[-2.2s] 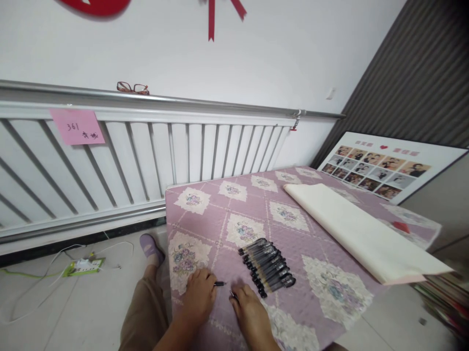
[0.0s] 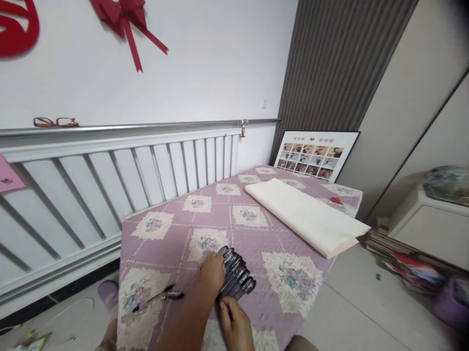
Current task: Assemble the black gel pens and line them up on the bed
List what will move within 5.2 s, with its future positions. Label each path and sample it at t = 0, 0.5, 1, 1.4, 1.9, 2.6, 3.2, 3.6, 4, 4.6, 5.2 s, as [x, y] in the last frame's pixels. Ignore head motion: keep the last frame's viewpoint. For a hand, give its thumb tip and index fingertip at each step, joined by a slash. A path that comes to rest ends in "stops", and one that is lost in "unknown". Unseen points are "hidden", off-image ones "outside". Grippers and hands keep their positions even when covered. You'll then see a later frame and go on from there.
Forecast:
black gel pen: [215, 257] [194, 313] [183, 336] [183, 338] [172, 339] [169, 336] stops
black pen cap: [223, 251] [206, 300] [199, 316] [201, 316] [199, 314] [190, 319] stops
left hand: [221, 264]/[223, 264] [187, 322]/[193, 318] [179, 346]/[187, 338] [179, 346]/[187, 342] [169, 344]/[180, 330] [169, 341]/[179, 328] [167, 341]/[178, 332] stops
right hand: [221, 303]/[217, 306] [212, 313]/[211, 307] [190, 322]/[190, 314] [188, 322]/[188, 318] [189, 320]/[191, 312] [183, 326]/[184, 340] [183, 329]/[184, 327] [182, 330]/[183, 331] [181, 330]/[182, 340] [180, 334]/[182, 335] [179, 334]/[180, 339]

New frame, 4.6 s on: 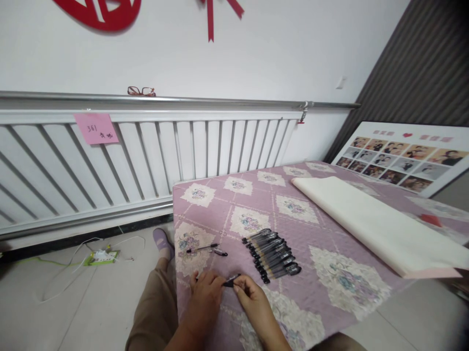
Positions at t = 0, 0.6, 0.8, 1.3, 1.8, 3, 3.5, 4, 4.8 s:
black gel pen: [215, 285] [216, 284] [215, 284] [214, 283] [214, 284] [207, 284] stops
left hand: [217, 285]/[227, 283] [217, 285]/[227, 284] [217, 285]/[227, 283] [217, 285]/[226, 283] [225, 290]/[233, 279] [225, 284]/[231, 287] [221, 282]/[231, 279] [225, 276]/[230, 278] [236, 289]/[236, 275]
right hand: [234, 284]/[233, 286] [234, 283]/[232, 287] [234, 282]/[232, 285] [236, 281]/[235, 283] [233, 283]/[231, 282] [236, 278]/[236, 286] [242, 274]/[240, 272] [236, 287]/[231, 283] [244, 283]/[241, 269]

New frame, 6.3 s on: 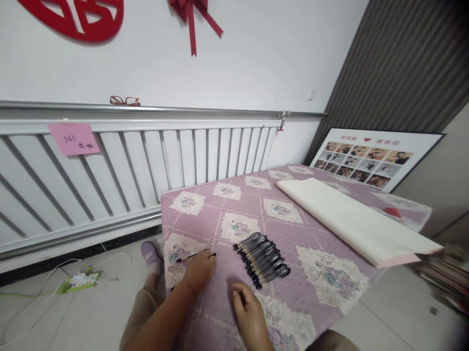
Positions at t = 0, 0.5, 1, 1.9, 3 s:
black gel pen: [188, 280] [192, 274] [194, 275] [195, 261] [198, 263]
black pen cap: hidden [212, 266] [212, 266] [213, 257] [214, 258]
left hand: [214, 264]/[213, 265] [206, 272]/[210, 258] [190, 278]/[192, 280] [197, 262]/[200, 261] [199, 268]/[203, 263]
right hand: [235, 291]/[230, 290] [234, 291]/[229, 290] [227, 284]/[224, 272] [215, 264]/[213, 256] [248, 282]/[242, 280]

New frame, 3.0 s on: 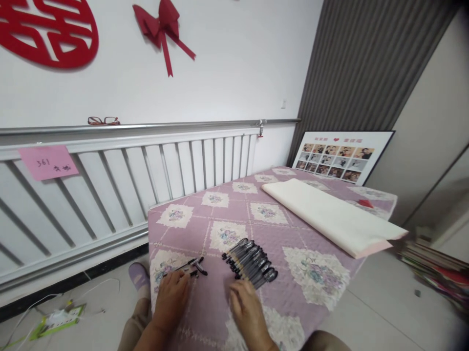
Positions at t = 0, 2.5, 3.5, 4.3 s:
left hand: [186, 283]/[191, 277] [241, 305]/[241, 293] [236, 304]/[239, 293] [238, 302]/[241, 293]
right hand: [234, 290]/[229, 289] [243, 287]/[239, 294] stops

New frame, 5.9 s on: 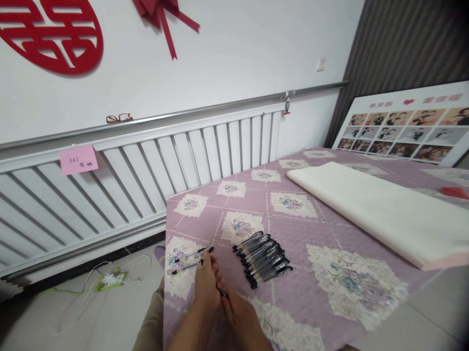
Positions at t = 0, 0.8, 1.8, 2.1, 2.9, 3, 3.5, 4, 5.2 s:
black gel pen: [218, 285] [216, 284] [205, 307] [208, 314] [191, 301] [182, 294] [214, 302] [214, 299] [213, 295]
black pen cap: hidden hidden [217, 312] [223, 319] [229, 310] [236, 303] [245, 295] [242, 296] [239, 298]
right hand: [221, 296]/[220, 301] [221, 296]/[218, 304] [219, 316]/[216, 316] [220, 325]/[214, 316] [227, 316]/[223, 317] [232, 308]/[230, 308] [234, 292]/[233, 293] [231, 290]/[233, 303] [229, 297]/[227, 295]

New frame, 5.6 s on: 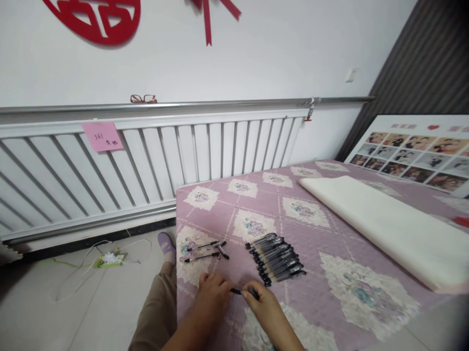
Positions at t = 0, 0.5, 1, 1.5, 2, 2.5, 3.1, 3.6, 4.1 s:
black gel pen: [224, 288] [221, 287] [220, 285] [214, 279] [199, 276] [200, 266] stops
black pen cap: [253, 292] [250, 293] [249, 290] [241, 280] [241, 270] [232, 258] [223, 263] stops
left hand: [228, 289]/[234, 291] [227, 288]/[233, 290] [226, 286]/[232, 290] [223, 283]/[230, 276] [214, 274]/[219, 273] [216, 265]/[220, 267] [213, 267]/[215, 265] [212, 266]/[216, 260] [213, 267]/[219, 265]
right hand: [244, 289]/[244, 295] [241, 292]/[242, 296] [239, 289]/[244, 295] [231, 281]/[232, 283] [232, 266]/[231, 269] [229, 260]/[226, 253] [229, 268]/[225, 257] [239, 269]/[234, 263] [301, 285]/[297, 275]

